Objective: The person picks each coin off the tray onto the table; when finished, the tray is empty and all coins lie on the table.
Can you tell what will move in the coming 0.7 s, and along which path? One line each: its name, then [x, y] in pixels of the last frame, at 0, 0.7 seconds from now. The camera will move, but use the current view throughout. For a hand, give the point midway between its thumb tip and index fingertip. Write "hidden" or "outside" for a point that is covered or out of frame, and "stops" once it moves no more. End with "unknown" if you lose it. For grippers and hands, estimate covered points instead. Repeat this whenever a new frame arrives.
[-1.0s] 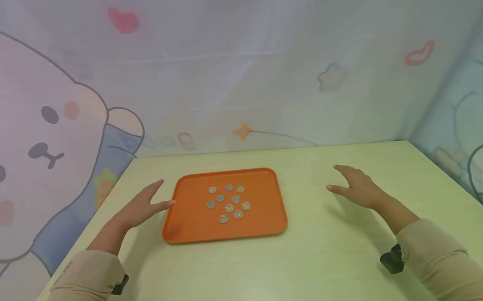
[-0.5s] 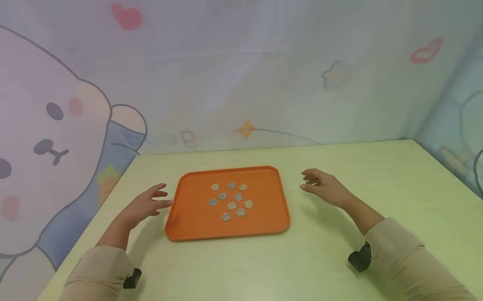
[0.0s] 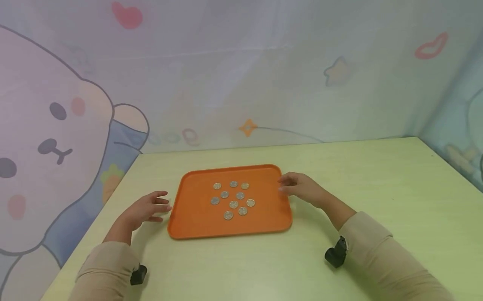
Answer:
right hand: [274, 183] [255, 192]

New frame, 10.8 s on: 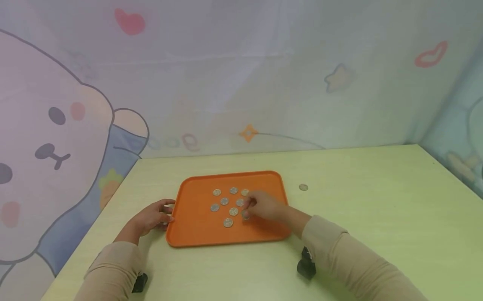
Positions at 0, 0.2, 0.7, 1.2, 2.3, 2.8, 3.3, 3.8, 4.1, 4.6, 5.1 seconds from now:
silver coin: [245, 214] [250, 210] [272, 196] [294, 184] [320, 184] stops
right hand: [243, 208] [247, 204] [268, 191] [290, 181] [314, 180] [314, 182] [313, 182] [313, 182] [313, 178] [297, 177] [279, 181]

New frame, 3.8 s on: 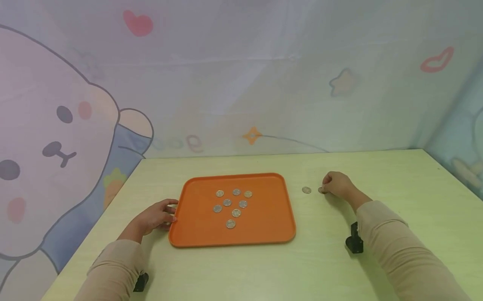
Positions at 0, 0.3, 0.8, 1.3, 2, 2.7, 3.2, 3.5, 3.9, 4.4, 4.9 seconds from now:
right hand: [316, 184] [316, 180] [301, 179] [282, 183] [252, 200] [236, 215] [229, 218] [229, 219] [229, 220] [232, 217] [238, 211]

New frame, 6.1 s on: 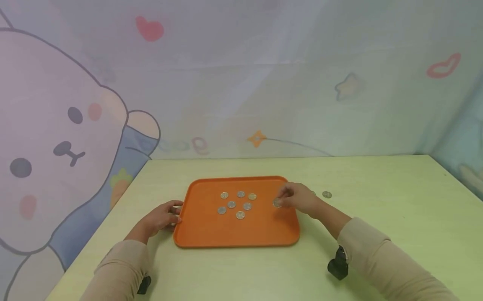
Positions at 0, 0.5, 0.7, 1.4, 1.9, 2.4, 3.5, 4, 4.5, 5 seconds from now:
silver coin: [278, 202] [300, 193] [311, 191] [336, 189] [344, 193] stops
right hand: [273, 198] [296, 189] [306, 187] [329, 185] [336, 188] [336, 190] [336, 186] [319, 184] [301, 184] [280, 189]

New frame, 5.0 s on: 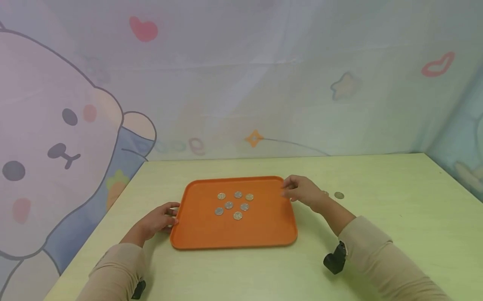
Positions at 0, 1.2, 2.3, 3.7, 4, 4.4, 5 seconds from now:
silver coin: [238, 215] [238, 215] [237, 216] [268, 197] [282, 191] [305, 184] [339, 186]
right hand: [277, 189] [241, 206] [237, 211] [265, 192] [279, 187] [300, 181] [332, 183]

